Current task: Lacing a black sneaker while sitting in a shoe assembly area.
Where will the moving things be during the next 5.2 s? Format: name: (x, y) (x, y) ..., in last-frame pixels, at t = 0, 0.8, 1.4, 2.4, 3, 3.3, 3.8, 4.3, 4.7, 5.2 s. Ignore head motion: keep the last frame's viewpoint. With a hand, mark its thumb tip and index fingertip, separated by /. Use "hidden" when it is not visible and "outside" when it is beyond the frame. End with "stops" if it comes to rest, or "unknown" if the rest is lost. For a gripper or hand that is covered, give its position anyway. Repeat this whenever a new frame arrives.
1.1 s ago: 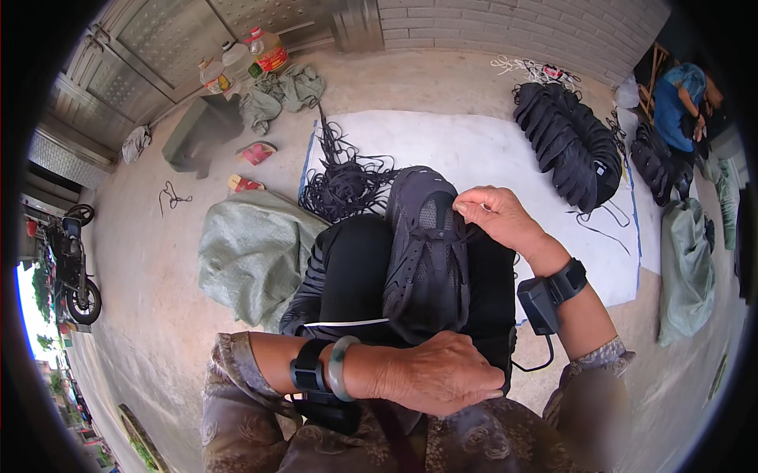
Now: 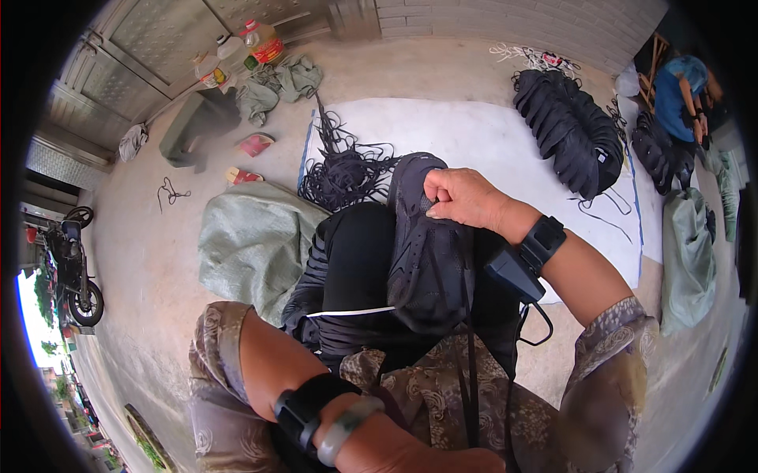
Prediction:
black sneaker: (429, 242) (424, 237) (424, 217) stops
black shoelace: (441, 242) (422, 241) (418, 221) (426, 210) (427, 205) (427, 217) (405, 201) (420, 212) (427, 208) (454, 205)
left hand: outside (409, 330)/(409, 329) (467, 400)/(452, 392) (237, 226)/(248, 235) (381, 239)/(389, 212) (311, 253)/(313, 241) (151, 208)/(151, 208) (115, 174)/(119, 183) (370, 231)/(364, 251) (432, 230)/(428, 223)
right hand: (432, 218)/(438, 202) (454, 289)/(465, 233) (473, 250)/(471, 228) (579, 278)/(580, 271) (497, 248)/(493, 232) (611, 261)/(610, 257) unknown

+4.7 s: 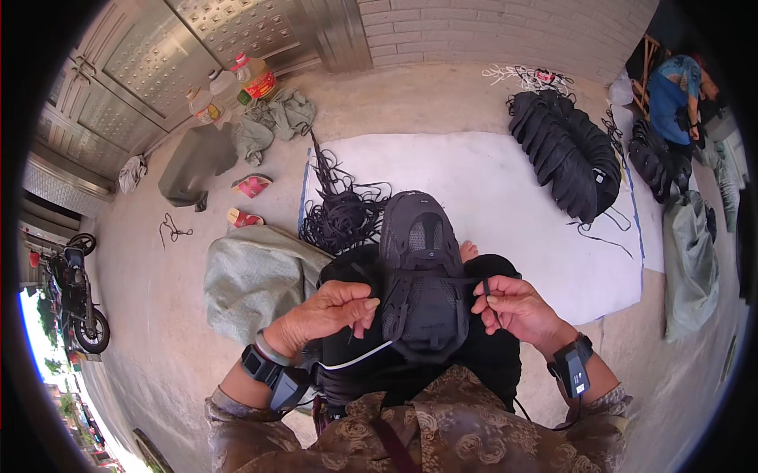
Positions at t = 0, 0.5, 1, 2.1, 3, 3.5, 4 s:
black shoelace: (426, 277) (453, 270) (452, 263) (430, 261) stops
left hand: (373, 305)/(368, 321) (432, 297)/(428, 291) (438, 273)/(435, 265) (394, 257)/(399, 258) (403, 259)/(395, 257) (404, 259)/(395, 256) (401, 266)/(394, 259)
right hand: (491, 290)/(480, 291) (482, 243)/(480, 257) (461, 261)/(470, 266) (452, 270)/(465, 274) (455, 270)/(469, 271) stops

